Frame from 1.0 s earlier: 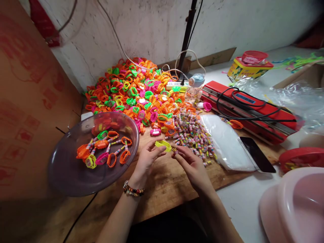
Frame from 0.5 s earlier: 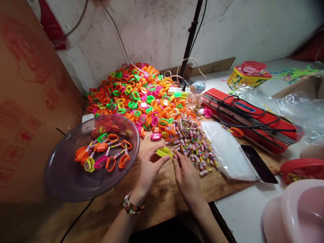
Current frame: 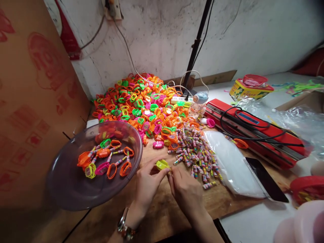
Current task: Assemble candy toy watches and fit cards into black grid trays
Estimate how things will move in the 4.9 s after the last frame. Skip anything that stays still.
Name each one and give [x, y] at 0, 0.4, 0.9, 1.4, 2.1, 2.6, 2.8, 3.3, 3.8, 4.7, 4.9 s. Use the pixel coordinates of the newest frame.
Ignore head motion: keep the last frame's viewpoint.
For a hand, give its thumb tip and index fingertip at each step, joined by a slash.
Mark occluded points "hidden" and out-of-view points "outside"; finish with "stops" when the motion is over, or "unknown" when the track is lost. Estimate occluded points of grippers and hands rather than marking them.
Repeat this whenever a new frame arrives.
yellow toy watch: [162, 165] [106, 157] [98, 167] stops
pink toy watch: [158, 144] [158, 144] [158, 145] [159, 159] [161, 159] [154, 169] [142, 165] [106, 155] stops
wrapped candy roll: [170, 170] [122, 160] [111, 157] hidden hidden hidden hidden hidden hidden hidden hidden
wrapped candy roll: hidden hidden [169, 167] [169, 162] [168, 160] [159, 170] [153, 165] hidden hidden hidden hidden
wrapped candy roll: hidden hidden hidden hidden hidden hidden hidden hidden [167, 175] [183, 158] [182, 164]
left hand: [168, 169]/[164, 159] [117, 159]/[102, 149] [159, 147]/[162, 147] [161, 164]/[164, 164] [164, 164]/[166, 164] [158, 167]/[159, 172] [141, 161]/[140, 161] [152, 145]/[152, 139] [155, 150]/[160, 149] [178, 162]/[180, 161] [177, 164]/[179, 163]
right hand: [171, 172]/[170, 173] [166, 166]/[161, 157] [172, 165]/[170, 167] [166, 164]/[165, 160] [171, 166]/[166, 155] [159, 171]/[159, 172] [155, 169]/[155, 157] [178, 175]/[176, 170] [170, 180]/[166, 176] [183, 164]/[180, 155] [181, 164]/[181, 161]

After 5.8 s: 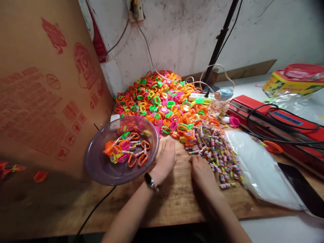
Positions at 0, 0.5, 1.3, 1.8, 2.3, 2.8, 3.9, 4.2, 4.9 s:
green toy watch: hidden hidden [184, 154] [192, 162] [191, 164] [187, 162] [154, 149] [145, 146] [145, 146]
orange toy watch: hidden [182, 143] [182, 143] [182, 143] [182, 143] [182, 143] [182, 143] [183, 143] [182, 151]
wrapped candy roll: hidden hidden [192, 156] [195, 161] [194, 165] [190, 166] [145, 152] [135, 149] [135, 149]
wrapped candy roll: hidden hidden hidden hidden hidden hidden hidden [190, 149] [194, 155]
left hand: [171, 149]/[175, 141] [171, 138]/[173, 137] [183, 160]/[184, 157] [179, 163]/[184, 161] [179, 165]/[185, 160] [176, 163]/[181, 159] [148, 143]/[149, 140] [184, 141]/[185, 142] [183, 149]/[180, 146]
right hand: [197, 164]/[191, 161] [198, 169]/[193, 169] [192, 159]/[188, 154] [196, 163]/[190, 158] [187, 168]/[188, 169] [181, 168]/[186, 171] [195, 152]/[190, 151] [192, 155]/[189, 151] [194, 158]/[189, 155]

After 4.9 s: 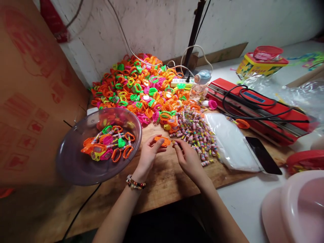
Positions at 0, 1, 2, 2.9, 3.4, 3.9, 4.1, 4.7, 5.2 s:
orange toy watch: [163, 140] [158, 145] [106, 141] [106, 141] [106, 141] [106, 141] [106, 141] hidden hidden
pink toy watch: hidden hidden [152, 129] [166, 139] [164, 140] [164, 150] [163, 154] [122, 157] [122, 157]
wrapped candy roll: [175, 142] [168, 149] hidden hidden hidden hidden hidden hidden hidden
wrapped candy roll: hidden hidden [178, 135] [171, 138] [171, 139] [167, 149] hidden hidden hidden
stack of green printed cards: hidden hidden [78, 209] [78, 209] [78, 209] [78, 209] [78, 209] [78, 209] [84, 214]
left hand: [164, 138]/[162, 135] [161, 144]/[156, 138] [154, 131]/[154, 128] [164, 142]/[168, 143] [163, 143]/[167, 144] [161, 148]/[164, 151] [159, 153]/[163, 157] [125, 186]/[127, 192] [100, 224]/[90, 193]
right hand: [175, 145]/[171, 142] [166, 151]/[167, 148] [179, 139]/[175, 133] [171, 142]/[168, 134] [169, 145]/[169, 134] [164, 150]/[171, 153] [163, 153]/[167, 157] [144, 205]/[140, 205] [124, 228]/[125, 219]

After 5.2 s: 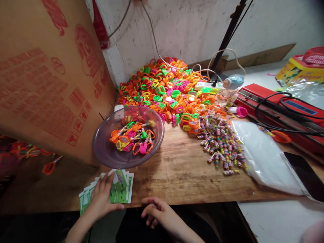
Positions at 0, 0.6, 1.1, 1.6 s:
stack of green printed cards: [109, 190] [131, 198] [128, 192] [133, 198]
left hand: [119, 202]/[113, 174] [133, 212]/[137, 183] [113, 193]/[104, 176] [112, 196]/[115, 191]
right hand: [144, 208]/[143, 203] [148, 210]/[143, 211] [153, 198]/[151, 204] [158, 207]/[156, 213]

